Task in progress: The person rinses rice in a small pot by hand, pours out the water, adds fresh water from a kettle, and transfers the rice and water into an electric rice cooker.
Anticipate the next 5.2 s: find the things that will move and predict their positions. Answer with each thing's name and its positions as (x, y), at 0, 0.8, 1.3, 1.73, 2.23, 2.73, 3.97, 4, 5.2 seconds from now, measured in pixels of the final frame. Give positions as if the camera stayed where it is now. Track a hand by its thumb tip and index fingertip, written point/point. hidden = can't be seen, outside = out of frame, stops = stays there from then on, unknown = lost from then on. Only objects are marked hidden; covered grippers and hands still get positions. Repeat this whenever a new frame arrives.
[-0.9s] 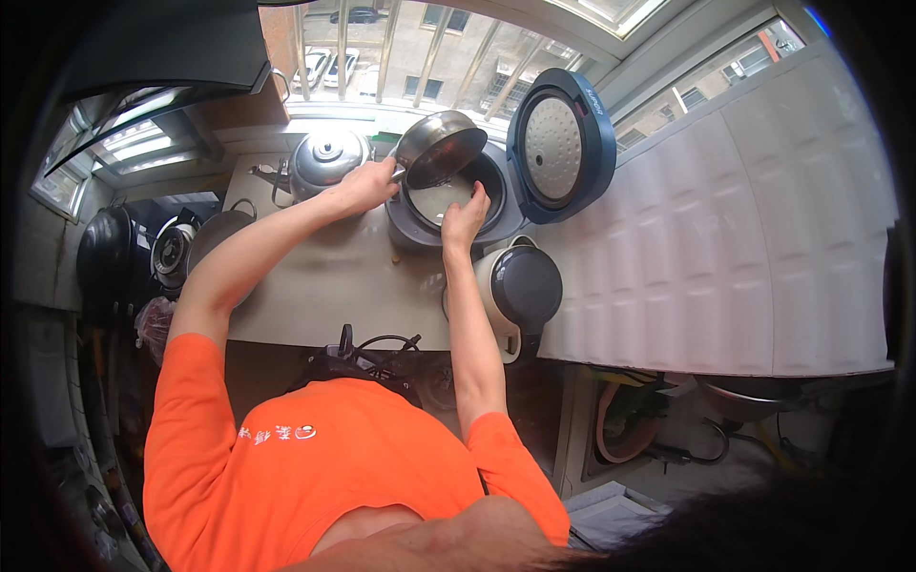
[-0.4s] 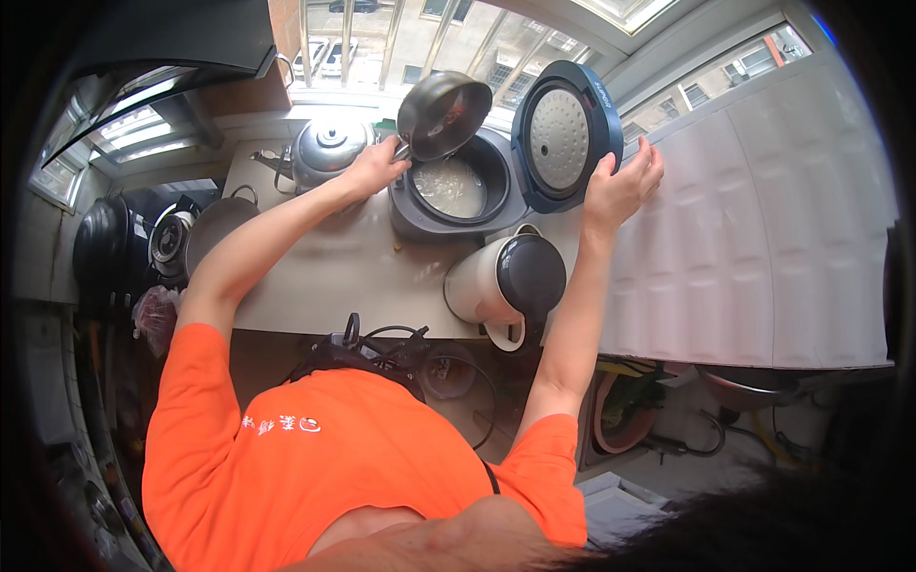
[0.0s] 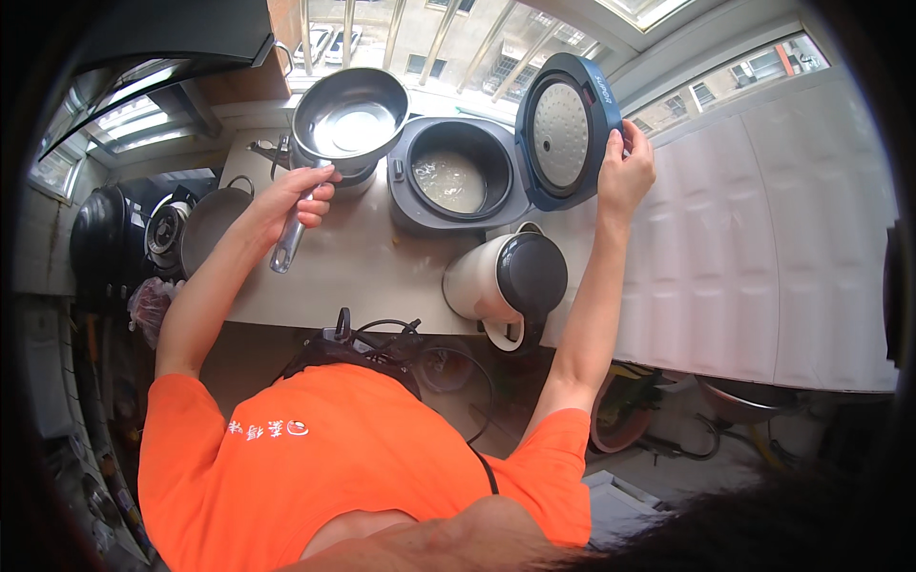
small stainless steel saucepan: (349, 119) (308, 117) (300, 116) (335, 100) (366, 110) (452, 225) (560, 383) (559, 382) (809, 406)
blue rice cooker lid: (567, 132) (469, 162) stops
left hand: (330, 166)/(336, 178) (307, 169)/(313, 179) (316, 164)/(323, 167) (345, 153)/(341, 166) (359, 171)/(362, 178) (399, 318)/(402, 318) (534, 447)/(526, 447) (533, 445)/(526, 446) (637, 486)/(652, 472)
right hand: (616, 132)/(624, 123) (408, 191)/(405, 125) (406, 194)/(401, 129) (398, 194)/(395, 131) (406, 227)/(425, 192) (592, 376)/(605, 370) (687, 365)/(700, 350) (690, 369)/(703, 356) unknown

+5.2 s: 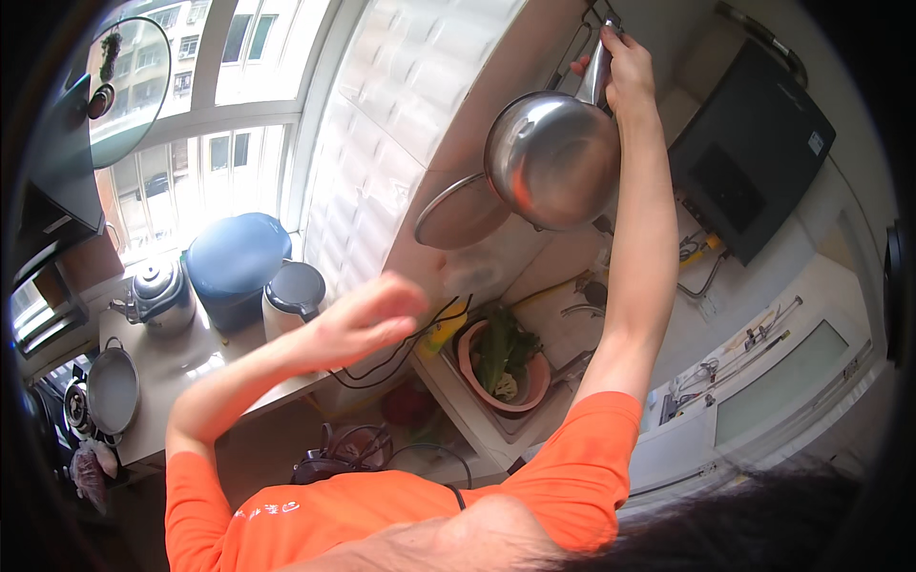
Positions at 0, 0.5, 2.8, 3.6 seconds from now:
small stainless steel saucepan: (552, 160) (559, 161) (581, 178) (581, 178)
left hand: (414, 324)/(423, 308) (551, 192)/(578, 113) (77, 227)/(80, 159) (219, 314)/(206, 285)
right hand: (605, 27)/(599, 35) (587, 25)/(570, 29) (217, 224)/(202, 203) (223, 296)/(225, 269)

